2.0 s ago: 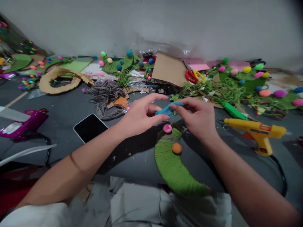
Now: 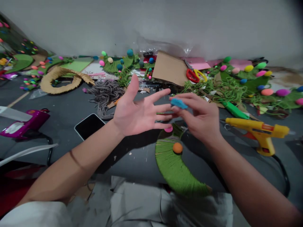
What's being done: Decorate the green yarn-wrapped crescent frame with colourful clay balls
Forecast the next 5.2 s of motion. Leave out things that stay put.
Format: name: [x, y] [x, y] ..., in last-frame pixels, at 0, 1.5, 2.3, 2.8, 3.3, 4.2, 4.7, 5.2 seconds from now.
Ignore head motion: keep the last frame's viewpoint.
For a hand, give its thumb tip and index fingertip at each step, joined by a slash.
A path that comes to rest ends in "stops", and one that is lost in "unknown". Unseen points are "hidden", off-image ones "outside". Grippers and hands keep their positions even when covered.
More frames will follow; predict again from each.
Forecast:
blue clay piece: [178, 103] [171, 113] [170, 115] [169, 112] [169, 115] [173, 110] [169, 112] [174, 102]
left hand: [141, 73]/[174, 92] [169, 110]/[169, 106] [172, 109]/[172, 101] [169, 103]/[168, 94] [166, 97]/[172, 98] [171, 107]/[171, 99] [169, 112]/[168, 103] [167, 107]/[168, 99]
right hand: [177, 105]/[172, 99] [164, 135]/[174, 83] [170, 116]/[161, 104] [169, 115]/[163, 107] [166, 121]/[161, 108] [171, 115]/[163, 100] [165, 126]/[167, 100] [186, 100]/[183, 97]

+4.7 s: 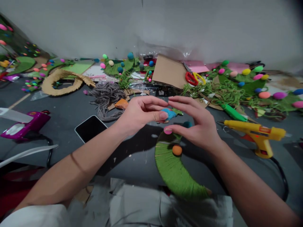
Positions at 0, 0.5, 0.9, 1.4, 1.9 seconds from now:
blue clay piece: [169, 114] [174, 104] [167, 113] [169, 110] [173, 105]
left hand: [169, 115]/[168, 105] [167, 109]/[167, 102] [173, 120]/[170, 100] [173, 123]/[170, 99] [172, 120]/[169, 99]
right hand: [165, 128]/[167, 103] [185, 102]/[182, 100] [168, 114]/[164, 108] [167, 116]/[169, 100] [178, 105]/[183, 92]

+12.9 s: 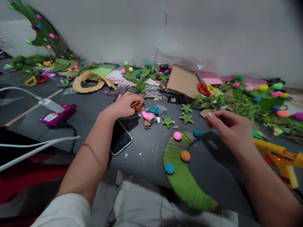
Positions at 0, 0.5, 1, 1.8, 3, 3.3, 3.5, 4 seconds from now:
bag of orange clay: [138, 106] [142, 94] [172, 116] [174, 122] [172, 121] [174, 120] [176, 122] [175, 119]
left hand: [132, 111]/[144, 104] [144, 101]/[145, 91] [170, 122]/[176, 115] [174, 127]/[180, 119] [179, 120]/[179, 117] [177, 111]/[177, 112] [178, 116]/[177, 114] [179, 112]/[175, 116]
right hand: [207, 115]/[207, 121] [200, 121]/[200, 124] [187, 120]/[187, 118] [179, 128]/[177, 122] [179, 129]/[177, 121] [179, 128]/[179, 122] [180, 126]/[180, 123] [181, 126]/[179, 123]

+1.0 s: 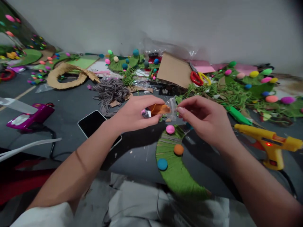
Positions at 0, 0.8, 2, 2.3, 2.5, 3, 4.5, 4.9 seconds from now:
bag of orange clay: [161, 109] [164, 116] [162, 115] [163, 113] [166, 115] [164, 112] [136, 93] [123, 94]
orange clay piece: hidden hidden hidden hidden hidden hidden [192, 102] [192, 118]
left hand: [160, 116]/[166, 108] [165, 121]/[171, 112] [169, 113]/[170, 110] [167, 103]/[167, 104] [168, 108]/[168, 107] [168, 103]/[166, 109] [136, 82]/[136, 86] [131, 94]/[129, 91]
right hand: [178, 112]/[178, 110] [170, 122]/[168, 115] [170, 123]/[168, 115] [170, 121]/[170, 115] [171, 120]/[171, 116] [172, 119]/[170, 116] [192, 103]/[190, 98] [189, 103]/[186, 103]

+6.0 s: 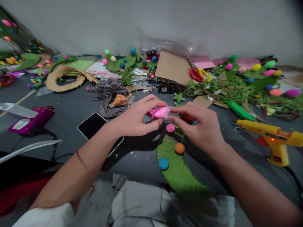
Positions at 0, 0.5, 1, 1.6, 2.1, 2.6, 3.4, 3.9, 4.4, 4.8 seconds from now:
bag of pink clay: [160, 112] [161, 111] [163, 116] [165, 128] [164, 114] [165, 115] [164, 119] [163, 116] [128, 97] [123, 94]
pink clay piece: hidden hidden hidden hidden hidden hidden hidden [173, 117] [199, 114] [197, 112]
left hand: [162, 122]/[168, 110] [163, 117]/[166, 110] [167, 118]/[164, 120] [174, 120]/[170, 134] [166, 110]/[164, 117] [169, 110]/[168, 113] [171, 121]/[167, 111] [168, 116]/[164, 109] [132, 91]/[131, 93] [134, 90]/[133, 82]
right hand: [170, 117]/[168, 113] [173, 114]/[174, 117] [175, 126]/[175, 119] [169, 123]/[178, 123] [184, 117]/[177, 123] [176, 116]/[173, 115] [168, 127]/[170, 121] [171, 121]/[172, 120] [205, 91]/[203, 108] [195, 93]/[184, 101]

